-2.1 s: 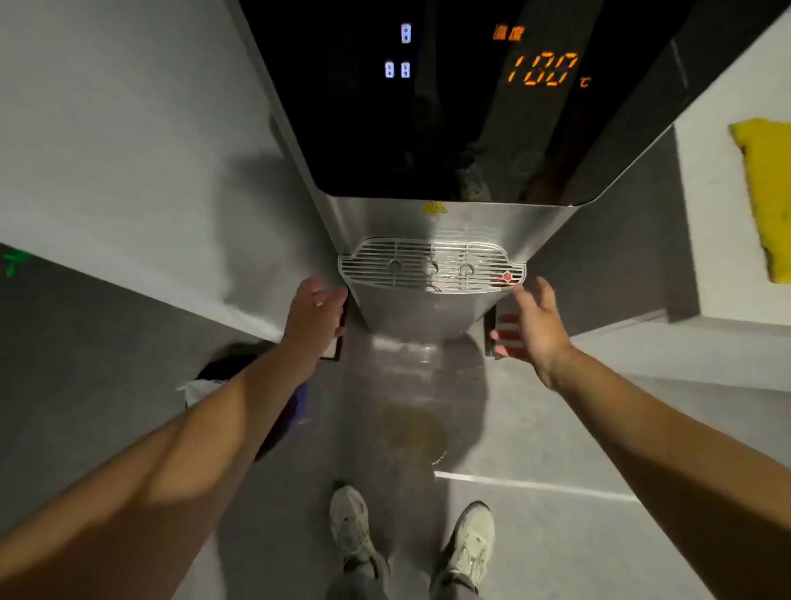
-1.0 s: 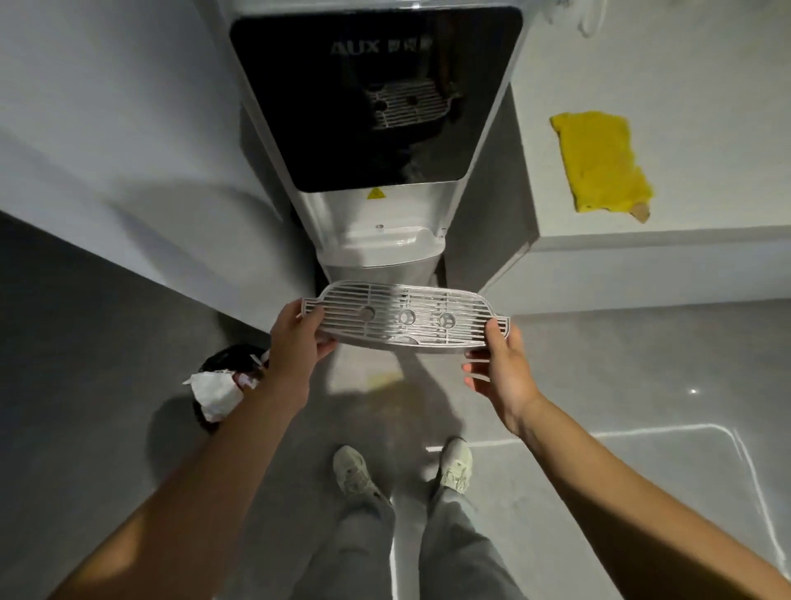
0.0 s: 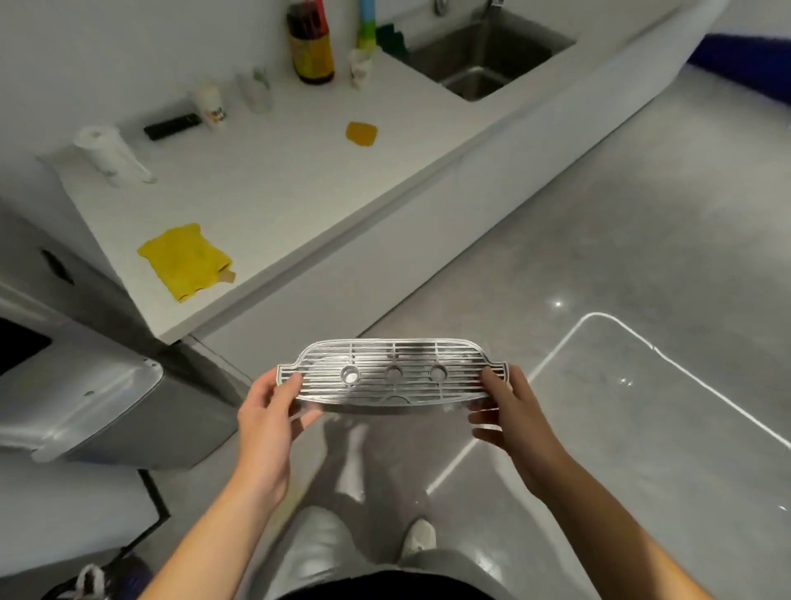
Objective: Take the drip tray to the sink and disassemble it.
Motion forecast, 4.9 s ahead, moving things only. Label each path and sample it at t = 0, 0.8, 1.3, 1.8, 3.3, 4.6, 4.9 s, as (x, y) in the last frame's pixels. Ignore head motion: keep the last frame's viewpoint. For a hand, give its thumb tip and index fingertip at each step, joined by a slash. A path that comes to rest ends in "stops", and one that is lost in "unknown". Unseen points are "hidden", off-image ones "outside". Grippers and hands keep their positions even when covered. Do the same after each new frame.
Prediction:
slotted drip tray grate: (393, 372) (554, 137) (572, 39) outside outside outside outside
gray drip tray base: (393, 407) (536, 192) (550, 101) (535, 51) (511, 26) (492, 31) (501, 12)
left hand: (298, 379)/(302, 371) (474, 167)/(470, 175) (490, 98)/(493, 93) (493, 46)/(493, 53) (491, 20)/(490, 26) (477, 29)/(471, 42) (491, 7)/(480, 13)
right hand: (485, 370)/(475, 374) (608, 176)/(598, 182) (603, 76)/(595, 83) (572, 28)/(564, 33) outside/(520, 3) (535, 13)/(544, 15) (537, 12)/(548, 16)

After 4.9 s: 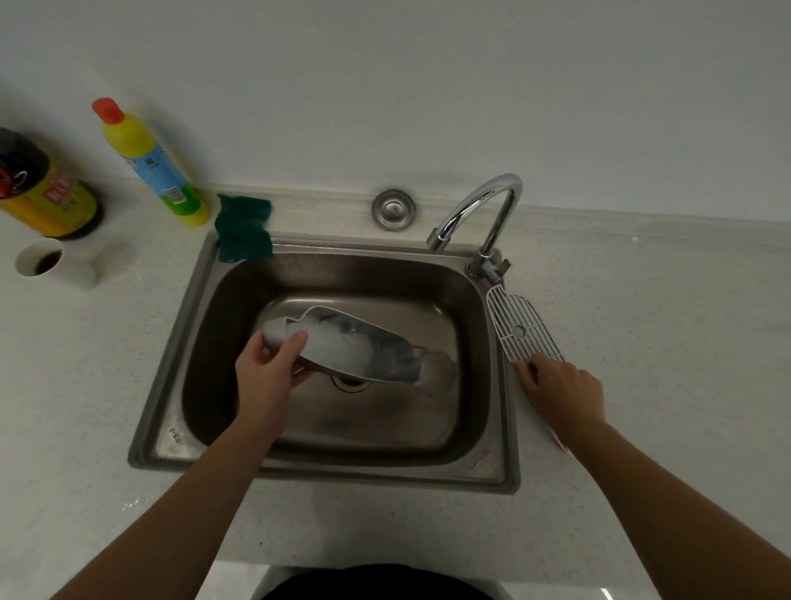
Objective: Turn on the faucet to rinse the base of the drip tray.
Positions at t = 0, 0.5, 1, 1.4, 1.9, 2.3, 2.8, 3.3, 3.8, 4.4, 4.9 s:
slotted drip tray grate: (529, 346) (543, 354) (553, 335) (500, 297) stops
gray drip tray base: (346, 346) (363, 342) (354, 320) (368, 325) (372, 310) (382, 312) (408, 313) (387, 311) (405, 308) (371, 299) (392, 304)
left hand: (302, 335)/(292, 325) (358, 353)/(339, 316) (337, 330)/(321, 301) (292, 333)/(300, 328) (292, 321)/(303, 320) (305, 319)/(321, 317) (332, 325)/(341, 316) (299, 315)/(291, 287) (322, 324)/(334, 321) (283, 288)/(276, 271) (300, 323)/(307, 317)
right hand: (516, 362)/(535, 385) (522, 369)/(541, 385) (526, 354)/(550, 371) (493, 261)/(511, 262) (488, 273)/(494, 284) (486, 280)/(468, 301) (497, 297)/(490, 307) (472, 308)/(471, 304) (485, 290)/(488, 268) (458, 313)/(456, 303) (483, 292)/(476, 267)

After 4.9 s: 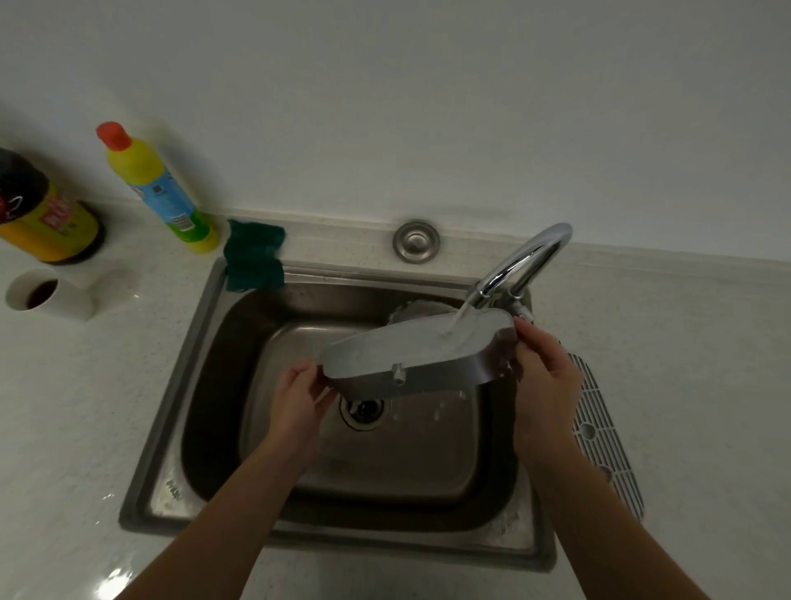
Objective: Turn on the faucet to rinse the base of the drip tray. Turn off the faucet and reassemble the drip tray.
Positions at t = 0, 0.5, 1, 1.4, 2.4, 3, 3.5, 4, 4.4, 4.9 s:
slotted drip tray grate: (599, 435) (599, 435) (599, 435) (599, 435) (599, 435) (599, 435) (599, 435) (629, 442) (636, 521) (353, 596)
gray drip tray base: (418, 354) (418, 361) (422, 367) (431, 366) (358, 330) (359, 336) (340, 356) (369, 384) (390, 391) (381, 425)
left hand: (314, 369)/(321, 361) (314, 346)/(310, 323) (338, 365)/(331, 341) (340, 373)/(337, 342) (342, 359)/(329, 294) (344, 387)/(346, 326) (304, 382)/(271, 338) (306, 403)/(281, 378) (319, 409)/(296, 380) (314, 430)/(307, 391)
right hand: (522, 347)/(516, 320) (522, 342)/(526, 345) (515, 336)/(523, 323) (518, 345)/(511, 341) (510, 338)/(499, 322) (511, 337)/(498, 325) (524, 326)/(521, 315) (541, 429)/(580, 395) (530, 441)/(561, 382) (413, 447)/(401, 370)

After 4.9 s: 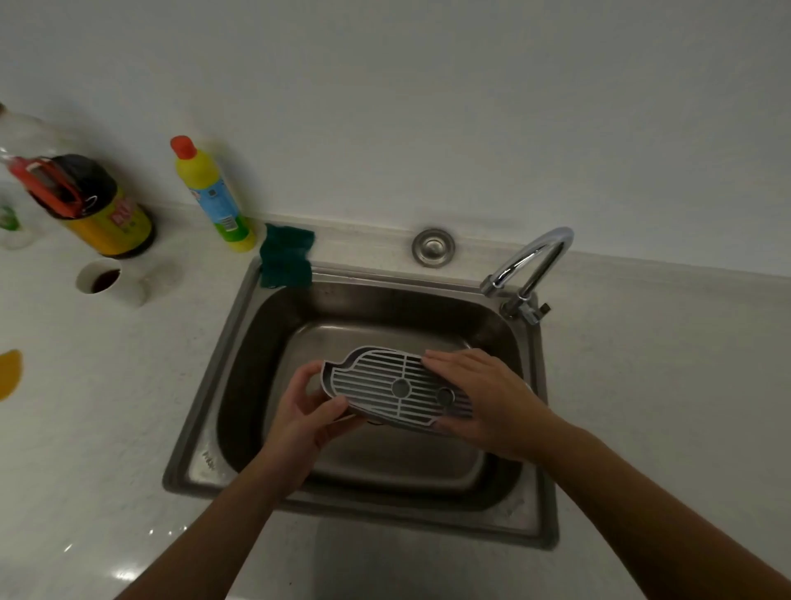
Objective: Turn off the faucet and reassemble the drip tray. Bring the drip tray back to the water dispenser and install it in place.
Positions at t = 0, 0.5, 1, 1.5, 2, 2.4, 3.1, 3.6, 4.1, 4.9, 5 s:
slotted drip tray grate: (426, 392) (380, 376) (380, 368) (368, 420) (164, 567) outside outside outside outside outside outside
gray drip tray base: (402, 402) (395, 402) (402, 399) (368, 434) (247, 515) outside outside outside outside outside outside
left hand: (343, 402)/(336, 370) (334, 389)/(329, 362) (313, 384)/(316, 364) (273, 408)/(280, 399) (106, 536)/(134, 520) outside outside outside outside outside outside
right hand: (431, 419)/(422, 351) (398, 403)/(388, 346) (483, 360)/(478, 364) (447, 391)/(444, 386) (315, 441)/(316, 429) outside outside outside outside outside outside

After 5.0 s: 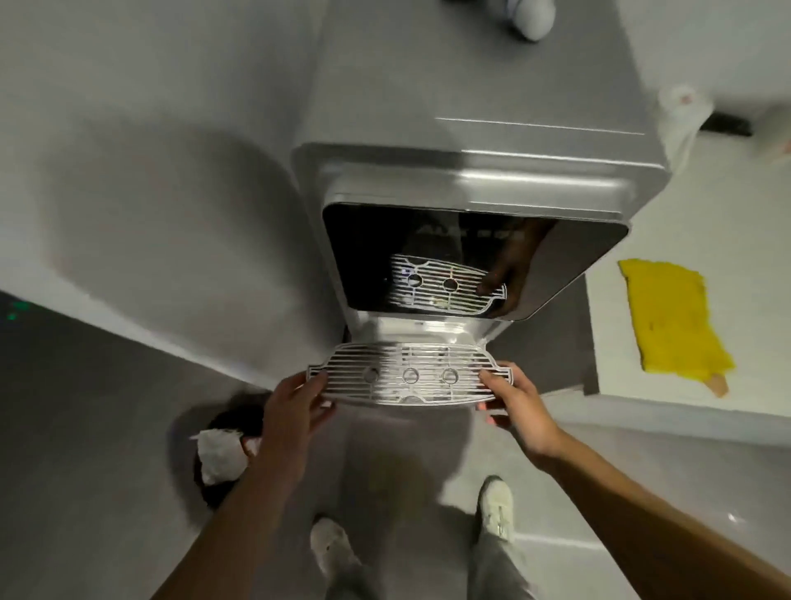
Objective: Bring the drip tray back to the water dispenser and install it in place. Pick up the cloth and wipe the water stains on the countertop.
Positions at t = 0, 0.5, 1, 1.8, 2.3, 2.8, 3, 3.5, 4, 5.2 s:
slotted drip tray grate: (410, 374) (421, 356) (423, 346) (420, 343) (420, 341) (421, 342) (431, 346) (431, 346) (431, 346) hidden
gray drip tray base: (410, 403) (418, 379) (421, 364) (419, 361) (420, 359) (420, 360) (430, 366) (430, 366) (430, 366) hidden
yellow cloth: (674, 319) (674, 319) (674, 319) (674, 319) (674, 319) (674, 319) (674, 319) (669, 308) (732, 339) outside
left hand: (322, 378)/(324, 372) (355, 360)/(360, 371) (360, 345)/(367, 352) (357, 340)/(364, 346) (356, 338)/(363, 348) (363, 338)/(363, 344) (367, 354)/(361, 349) (436, 450)/(440, 434) (640, 380)/(637, 364) outside
right hand: (483, 373)/(479, 374) (479, 361)/(478, 358) (479, 352)/(477, 345) (480, 353)/(476, 344) (480, 349)/(477, 341) (483, 352)/(491, 347) (484, 397)/(481, 385) (652, 365)/(668, 329) outside outside

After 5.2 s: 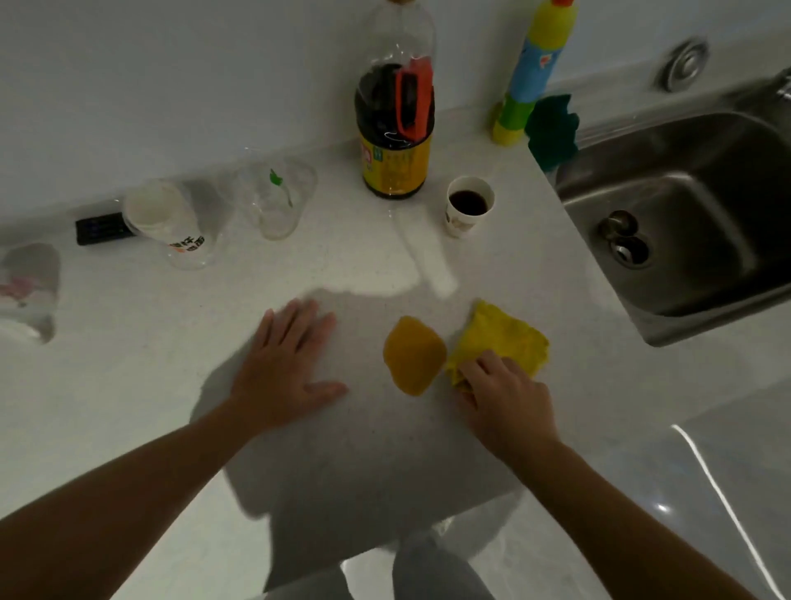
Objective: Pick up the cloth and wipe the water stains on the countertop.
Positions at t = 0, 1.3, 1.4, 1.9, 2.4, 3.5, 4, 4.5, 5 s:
yellow cloth: (501, 343) (440, 309) (437, 300) (410, 316) (423, 418) (355, 310) (370, 444) (292, 336) (248, 450)
left hand: (345, 382)/(329, 315) (312, 358)/(301, 311) (308, 355)/(298, 312) (298, 350)/(288, 324) (212, 441)/(205, 381) (218, 436)/(204, 370) (208, 440)/(199, 379) (47, 506)/(40, 446) outside/(12, 524)
right hand: (460, 390)/(471, 385) (383, 335)/(413, 263) (386, 338)/(398, 259) (397, 366)/(352, 297) (354, 486)/(379, 386) (345, 370)/(294, 300) (287, 535)/(322, 423) (188, 400)/(212, 325) (160, 550)/(148, 496)

